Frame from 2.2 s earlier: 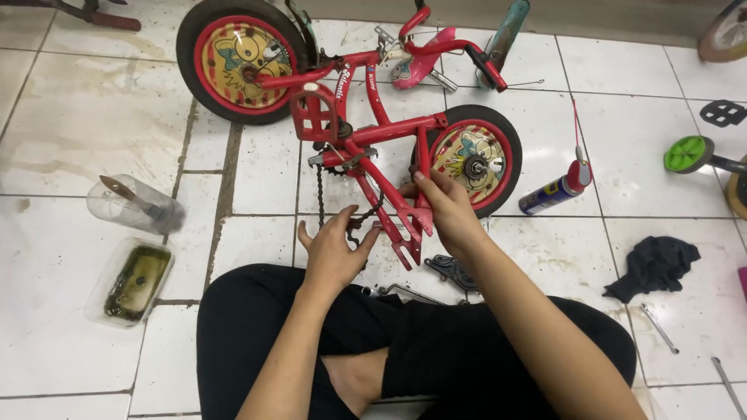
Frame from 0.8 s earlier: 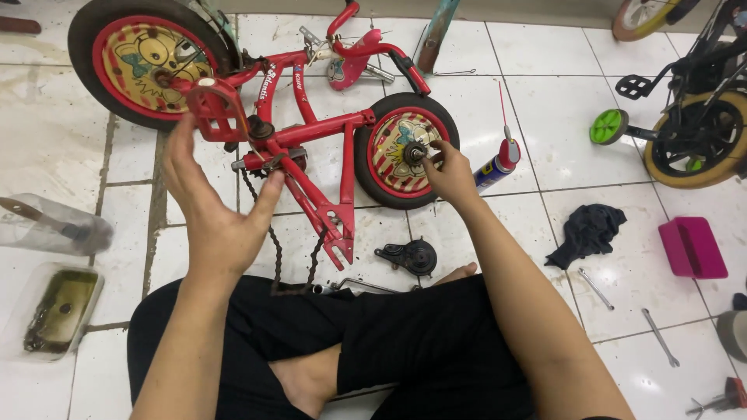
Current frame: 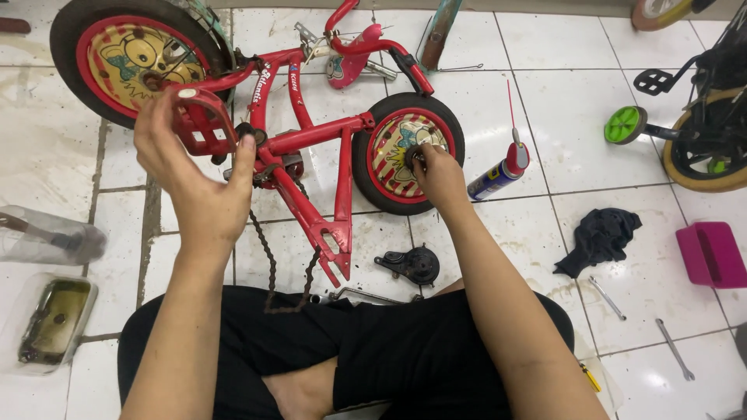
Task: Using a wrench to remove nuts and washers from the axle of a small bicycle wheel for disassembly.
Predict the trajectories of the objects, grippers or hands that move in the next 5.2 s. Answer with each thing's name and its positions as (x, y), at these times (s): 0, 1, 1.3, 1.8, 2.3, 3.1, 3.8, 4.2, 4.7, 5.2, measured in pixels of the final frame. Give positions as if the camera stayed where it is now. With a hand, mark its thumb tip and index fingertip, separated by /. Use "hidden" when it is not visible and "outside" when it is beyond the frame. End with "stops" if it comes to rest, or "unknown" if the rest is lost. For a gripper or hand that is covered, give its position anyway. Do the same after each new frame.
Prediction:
small red-rimmed bicycle wheel with sprocket: (409, 154) (415, 227) (423, 239) (326, 366) (333, 338) (412, 316) (463, 223) (419, 197) (385, 197) (382, 185)
left hand: (251, 137)/(174, 91) (186, 253)/(166, 241) (190, 280)/(155, 266) outside/(260, 400) outside/(300, 335) (376, 380)/(353, 322) (419, 253)/(405, 218) (394, 211)/(383, 191) (362, 201)/(354, 188) (381, 223)/(368, 192)
right hand: (419, 163)/(421, 152) (431, 206)/(442, 218) (450, 230)/(458, 241) (436, 305)/(436, 346) (412, 305)/(410, 344) (410, 257)/(405, 282) (418, 251)/(415, 268) (398, 201)/(396, 222) (403, 198)/(400, 218) (405, 204)/(401, 218)

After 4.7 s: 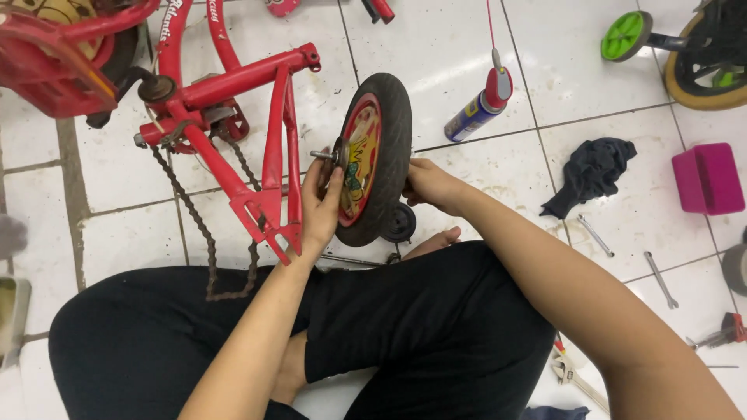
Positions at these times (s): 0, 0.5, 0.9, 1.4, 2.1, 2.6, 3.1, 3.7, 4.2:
small red-rimmed bicycle wheel with sprocket: (371, 160) (366, 148) (361, 150) (365, 148) (362, 165) (363, 165) (362, 164) (352, 156) (336, 164)
red children's bicycle frame: (204, 93) (204, 93) (204, 93) (204, 93) (204, 93) (194, 68) (167, 26) (151, 33) (131, 37)
left hand: (344, 168)/(334, 150) (369, 196)/(351, 159) (364, 193)/(342, 162) (371, 199)/(334, 157) (325, 204)/(314, 158) (268, 175)/(256, 111) (235, 112)/(212, 50) (183, 128)/(178, 77) (350, 252)/(289, 181)
right hand: (392, 159)/(390, 182) (395, 166)/(391, 183) (393, 174)/(390, 184) (401, 173)/(398, 190) (403, 165)/(399, 188) (404, 168)/(400, 189) (403, 165)/(400, 188) (392, 158)/(389, 180) (387, 165)/(385, 181)

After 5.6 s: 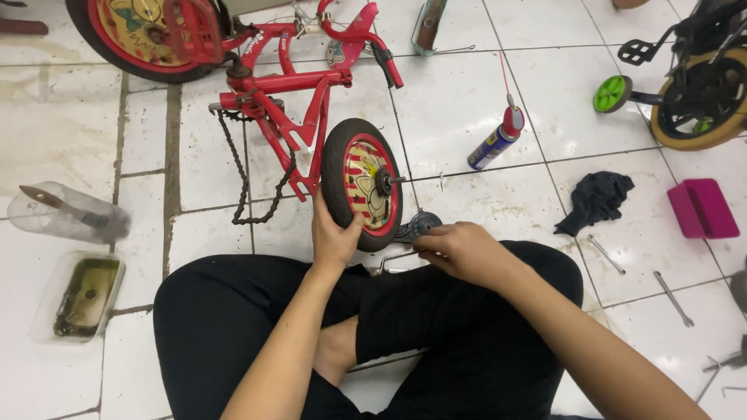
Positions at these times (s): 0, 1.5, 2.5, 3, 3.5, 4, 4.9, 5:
small red-rimmed bicycle wheel with sprocket: (363, 184) (385, 214) (378, 193) (377, 191) stops
dark offset ring wrench: (404, 255) (453, 194) (427, 189) (446, 229) (431, 256) (441, 261) stops
black round band brake housing: (423, 226) (423, 226) (423, 226) (423, 226) (423, 226) (433, 226) (459, 188) (458, 185)
left hand: (364, 214)/(328, 180) (402, 233)/(352, 215) (404, 226)/(352, 201) (391, 213)/(347, 187) (387, 208)/(347, 184) (377, 207)/(337, 185) stops
right hand: (426, 254)/(417, 248) (466, 214)/(457, 201) (442, 207)/(424, 188) (458, 235)/(454, 234) (451, 256)/(450, 256) (442, 250)/(428, 210) (481, 182)/(438, 200) (480, 181)/(437, 199)

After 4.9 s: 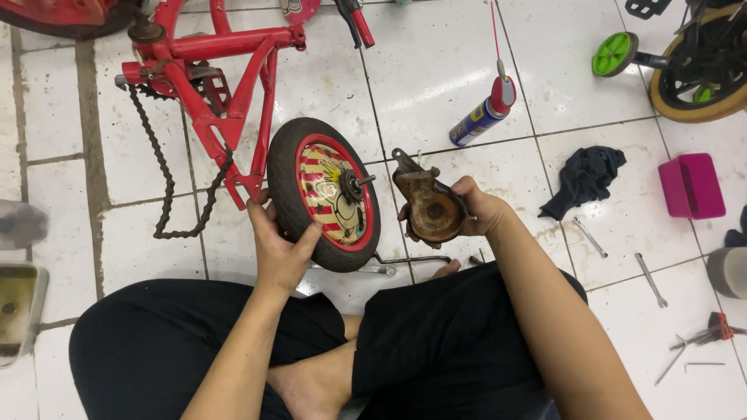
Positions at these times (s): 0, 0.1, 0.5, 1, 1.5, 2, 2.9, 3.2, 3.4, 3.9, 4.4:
small red-rimmed bicycle wheel with sprocket: (324, 195) (324, 194) (325, 200) (333, 201) (334, 196) (331, 214) (322, 210) (324, 205) stops
shiny silver ring wrench: (356, 270) (356, 270) (356, 270) (356, 270) (356, 270) (352, 305) (408, 184) (391, 187) (380, 185) (374, 178) (431, 182)
black round band brake housing: (432, 208) (431, 205) (403, 149) (374, 59) (356, 39) stops
left hand: (323, 223)/(271, 192) (323, 222)/(269, 191) (328, 222)/(274, 193) (334, 224)/(288, 191) (349, 206)/(302, 182) (342, 245)/(296, 202) (335, 243)/(281, 205) (339, 237)/(283, 203) (344, 235)/(285, 202) (352, 242)/(292, 207) (342, 239)/(288, 207)
right hand: (463, 185)/(409, 204) (462, 185)/(408, 204) (394, 150)/(409, 150) (383, 79)/(405, 61) (435, 236)/(438, 234) (331, 299)/(319, 287) (415, 187)/(402, 173) (400, 192)/(387, 181) (394, 194)/(382, 191) (388, 191)/(380, 186) (433, 171)/(421, 171)

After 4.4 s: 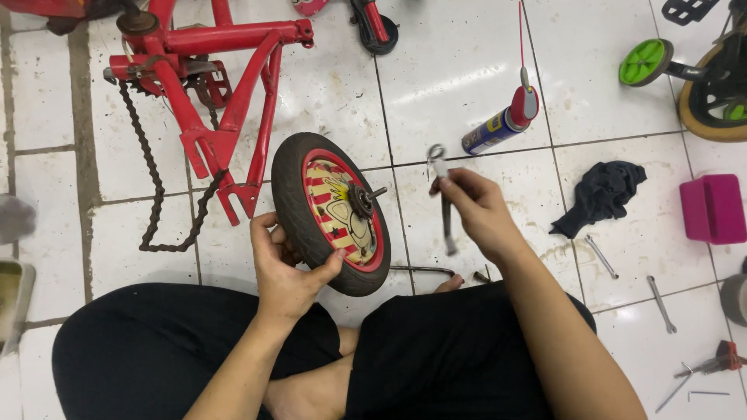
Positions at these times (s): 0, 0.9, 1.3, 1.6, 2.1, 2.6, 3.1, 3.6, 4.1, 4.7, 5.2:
small red-rimmed bicycle wheel with sprocket: (331, 215) (327, 221) (330, 218) (330, 219) (333, 222) (336, 225) (352, 225) (350, 225) (364, 218) (373, 218) (361, 229)
shiny silver ring wrench: (445, 201) (427, 206) (419, 218) (421, 220) (417, 227) (431, 191) (386, 222) stops
left hand: (344, 253)/(287, 215) (346, 254)/(283, 219) (351, 256)/(284, 221) (352, 258)/(286, 223) (364, 263)/(296, 228) (363, 278)/(301, 235) (366, 296)/(322, 247) (367, 305)/(318, 254) (380, 297)/(344, 251) (335, 250)/(326, 220) (312, 238)/(321, 222)
right hand: (446, 184)/(432, 181) (445, 235)/(431, 210) (439, 245)/(423, 222) (442, 245)/(425, 221) (430, 258)/(416, 229) (437, 204)/(441, 209) (411, 218)/(397, 219) (394, 239)/(390, 229) (395, 240)/(390, 226) (395, 229)/(392, 214) (393, 238)/(389, 224)

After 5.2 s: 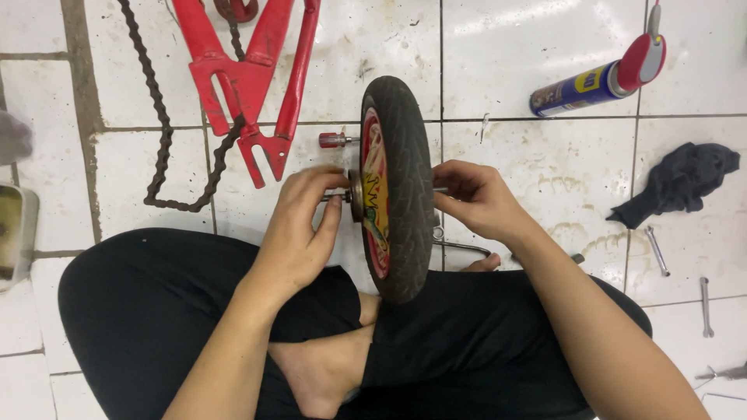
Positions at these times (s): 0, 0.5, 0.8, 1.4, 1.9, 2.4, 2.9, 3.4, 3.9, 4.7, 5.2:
small red-rimmed bicycle wheel with sprocket: (394, 189) (356, 176) (354, 179) (351, 191) (355, 185) (356, 183) (343, 185) (354, 181) (359, 178) (356, 174) (349, 181)
shiny silver ring wrench: (437, 224) (437, 224) (420, 180) (497, 200) (477, 255) (483, 247) (486, 227) (501, 231) (498, 210) (484, 197) (459, 217)
left hand: (337, 197)/(350, 178) (374, 253)/(323, 177) (366, 254)/(316, 174) (365, 248)/(303, 163) (363, 242)/(303, 157) (361, 237)/(305, 153) (360, 234)/(291, 148) (359, 230)/(296, 145) (364, 229)/(304, 149) (362, 226)/(300, 143) (359, 233)/(291, 144)
right hand: (429, 201)/(426, 184) (434, 165)/(419, 187) (429, 204)/(428, 192) (518, 221)/(469, 226) (540, 266)/(455, 276) (530, 261)/(451, 248) (483, 222)/(466, 186) (501, 205)/(473, 216) (487, 234)/(463, 186) (470, 219)/(462, 175) (441, 234)/(446, 190)

